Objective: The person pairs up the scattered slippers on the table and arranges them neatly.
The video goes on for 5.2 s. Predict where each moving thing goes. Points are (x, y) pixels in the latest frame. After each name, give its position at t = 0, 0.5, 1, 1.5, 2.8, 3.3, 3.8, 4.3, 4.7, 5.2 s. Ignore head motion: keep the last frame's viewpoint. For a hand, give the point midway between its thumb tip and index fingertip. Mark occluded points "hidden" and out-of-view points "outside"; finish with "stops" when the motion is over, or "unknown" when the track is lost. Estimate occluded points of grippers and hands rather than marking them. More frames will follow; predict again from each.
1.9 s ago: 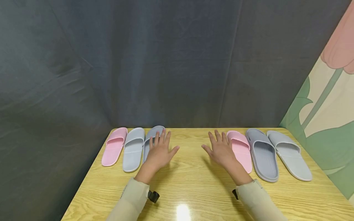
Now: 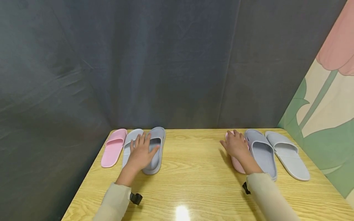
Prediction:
left hand: (158, 139) (148, 140) unknown

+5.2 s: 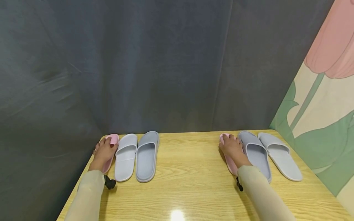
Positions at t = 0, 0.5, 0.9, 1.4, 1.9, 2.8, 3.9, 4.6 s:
pink slipper: (106, 154) (106, 154) (106, 154) (105, 154) (103, 155) (103, 157) (108, 158) (111, 159)

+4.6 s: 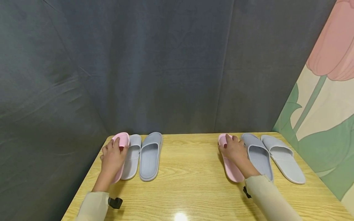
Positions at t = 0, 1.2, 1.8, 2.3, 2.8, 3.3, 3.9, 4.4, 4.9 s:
pink slipper: (116, 158) (125, 160) (131, 160) (136, 161) (141, 162) (146, 163) (153, 163) (159, 163) (165, 163)
pink slipper: (231, 158) (230, 160) (228, 160) (227, 160) (226, 161) (225, 161) stops
left hand: (126, 142) (134, 144) (141, 144) (146, 145) (152, 145) (156, 146) (164, 146) (169, 146) (175, 146)
right hand: (228, 140) (226, 141) (225, 142) (224, 142) (223, 142) (222, 142) stops

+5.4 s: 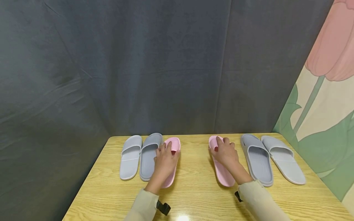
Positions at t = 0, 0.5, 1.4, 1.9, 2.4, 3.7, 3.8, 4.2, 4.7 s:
pink slipper: (169, 162) (174, 161) (181, 159) (184, 157) (186, 156) (193, 152) stops
pink slipper: (222, 161) (221, 161) (220, 159) (219, 158) (217, 157) (212, 152) stops
left hand: (179, 146) (183, 145) (189, 143) (192, 142) (193, 140) (200, 138) stops
right hand: (218, 142) (218, 142) (216, 141) (216, 141) (214, 140) (211, 136) stops

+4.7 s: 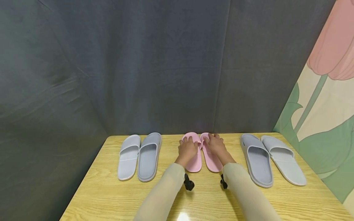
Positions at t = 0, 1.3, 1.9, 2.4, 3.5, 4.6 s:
left hand: (198, 140) (191, 139) (185, 137) (179, 137) (164, 138) (163, 139)
right hand: (212, 135) (214, 133) (214, 132) (218, 132) (230, 135) (246, 139)

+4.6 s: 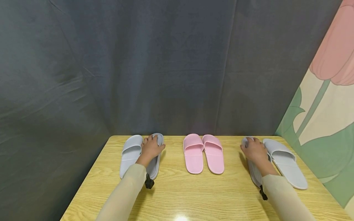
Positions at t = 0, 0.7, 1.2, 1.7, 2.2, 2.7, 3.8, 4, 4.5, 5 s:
thick blue-gray slipper: (258, 162) (258, 162) (258, 162) (258, 162) (258, 162) (258, 162) (249, 159) (246, 159) (238, 159) (230, 158)
right hand: (248, 142) (252, 143) (250, 144) (250, 144) (250, 145) (250, 144) (242, 140) (240, 140) (232, 138) (225, 137)

